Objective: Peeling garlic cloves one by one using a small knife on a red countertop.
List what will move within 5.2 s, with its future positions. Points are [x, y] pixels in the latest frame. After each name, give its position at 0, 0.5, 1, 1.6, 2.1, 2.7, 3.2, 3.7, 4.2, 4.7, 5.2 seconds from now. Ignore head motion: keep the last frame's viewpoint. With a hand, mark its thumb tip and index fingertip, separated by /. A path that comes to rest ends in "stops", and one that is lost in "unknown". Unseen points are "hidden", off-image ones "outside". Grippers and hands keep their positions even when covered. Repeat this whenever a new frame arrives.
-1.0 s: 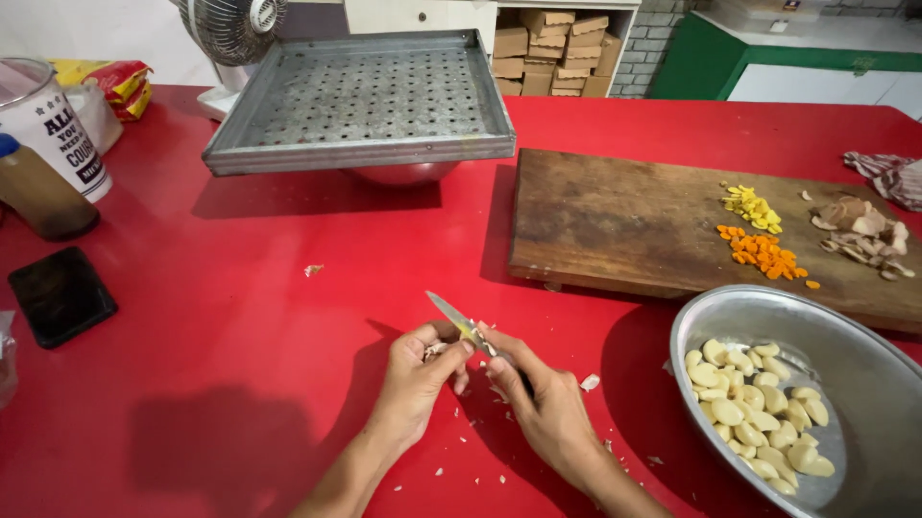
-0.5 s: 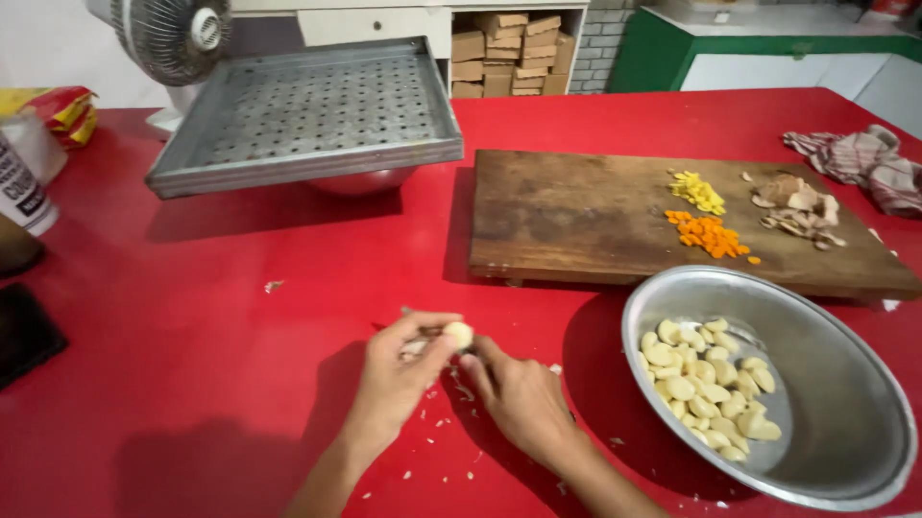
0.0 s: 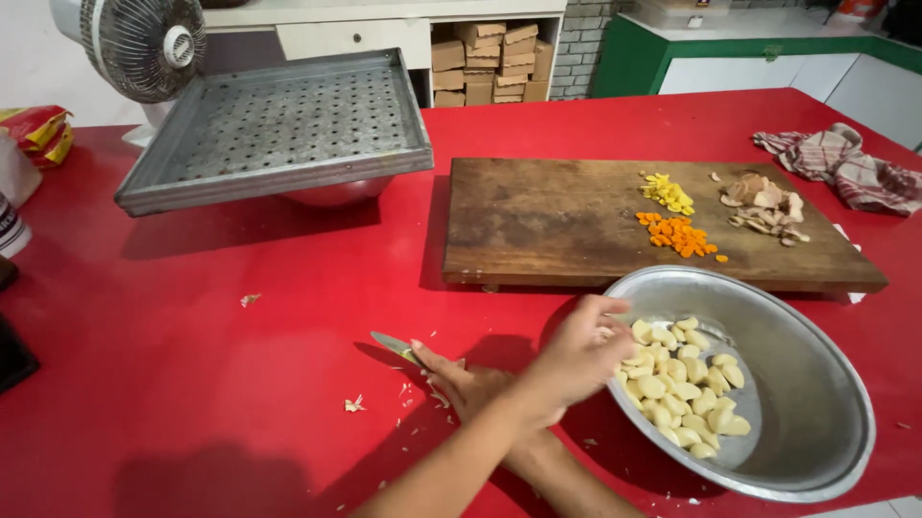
small knife with black handle: [424, 363] [427, 346] [444, 341] [442, 346] [453, 345] [431, 350] [419, 356] [392, 363] [402, 365] [399, 368] [404, 360]
garlic clove: [602, 335] [382, 347] [423, 363] [416, 368] [411, 364] [414, 366] [392, 352] [393, 350] [392, 349] [395, 351] [404, 357]
left hand: [632, 346]/[633, 311] [381, 359]/[384, 332] [433, 369]/[433, 377] [415, 363]/[425, 375] [400, 359]/[412, 380] [413, 367]/[415, 382] [384, 351]/[396, 345] [385, 355]/[398, 344] [385, 356]/[406, 349] [385, 361]/[396, 368] [398, 366]/[407, 367]
right hand: [434, 380]/[419, 347] [437, 359]/[420, 344] [435, 364]/[435, 361] [425, 365]/[431, 375] [431, 358]/[436, 376] [420, 373]/[422, 370] [398, 395]/[397, 380] [404, 385]/[393, 341] [414, 384]/[407, 329] [408, 387]/[394, 340] [415, 379]/[402, 361]

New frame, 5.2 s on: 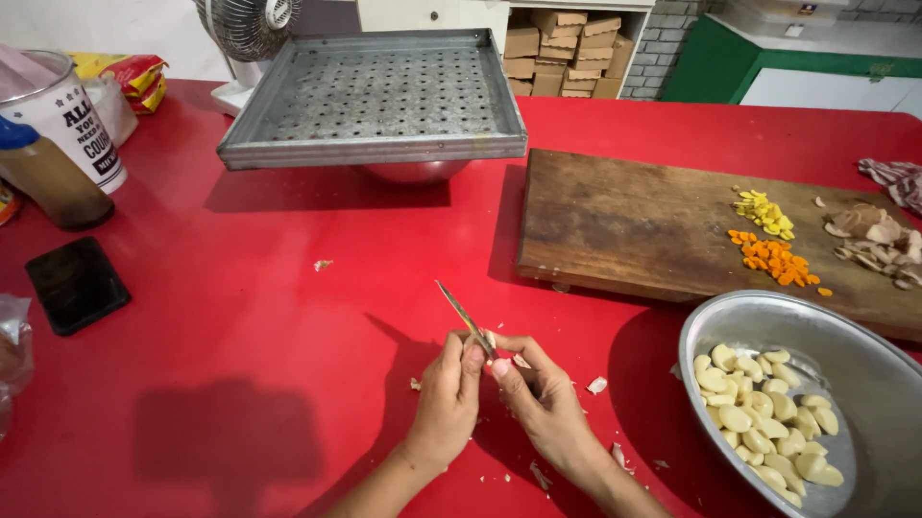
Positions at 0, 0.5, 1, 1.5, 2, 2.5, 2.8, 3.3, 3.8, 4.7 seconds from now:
small knife with black handle: [486, 345] [502, 338] [489, 345] [509, 332] [516, 319] [491, 350] [488, 351] [501, 331] stops
garlic clove: [483, 342] [493, 344] [481, 345] [472, 334] [482, 346] [473, 339] [473, 340] [459, 350] [486, 345] [481, 341]
left hand: [477, 350]/[482, 353] [476, 338]/[499, 358] [485, 352]/[481, 356] [475, 336]/[477, 326] [478, 348]/[484, 343] [478, 342]/[467, 349] [476, 340]/[460, 346] [464, 351]/[450, 356] [489, 352]/[494, 354] [483, 346]/[489, 337]
right hand: [496, 366]/[483, 346] [516, 357]/[502, 349] [500, 368]/[490, 353] [520, 349]/[503, 344] [525, 342]/[514, 309] [501, 367]/[488, 322] [500, 368]/[486, 322] [512, 359]/[507, 317] [508, 361]/[496, 325] [512, 353]/[490, 321]

